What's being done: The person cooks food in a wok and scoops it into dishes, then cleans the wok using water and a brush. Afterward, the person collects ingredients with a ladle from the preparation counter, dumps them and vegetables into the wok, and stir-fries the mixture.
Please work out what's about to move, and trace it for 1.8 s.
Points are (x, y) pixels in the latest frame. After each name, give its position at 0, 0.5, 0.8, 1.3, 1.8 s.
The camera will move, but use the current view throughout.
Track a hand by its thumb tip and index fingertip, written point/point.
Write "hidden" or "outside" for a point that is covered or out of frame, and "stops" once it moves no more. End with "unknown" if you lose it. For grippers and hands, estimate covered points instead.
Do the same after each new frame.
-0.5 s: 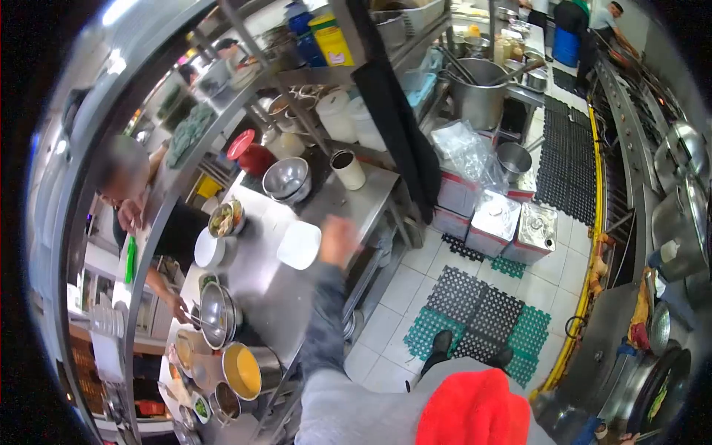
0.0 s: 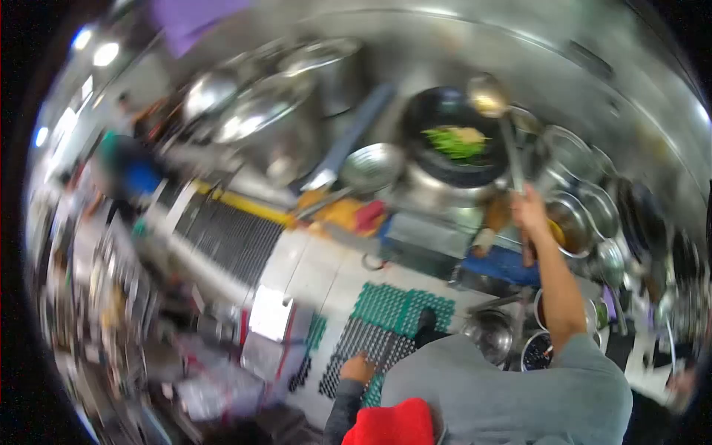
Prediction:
long-handled metal ladle: (508, 139) (502, 143) (484, 133) (482, 141) (481, 158)
dark red cloth: (369, 215) (369, 215) (374, 206) (414, 188) (434, 163)
left hand: (373, 362)/(364, 356) (388, 226)/(371, 208) (380, 212)/(363, 200) (417, 176)/(424, 186) (437, 153)/(441, 155)
right hand: (514, 192)/(514, 185) (511, 179)/(516, 169) (502, 175)/(506, 163) (488, 206)/(499, 192) (511, 203)/(513, 186)

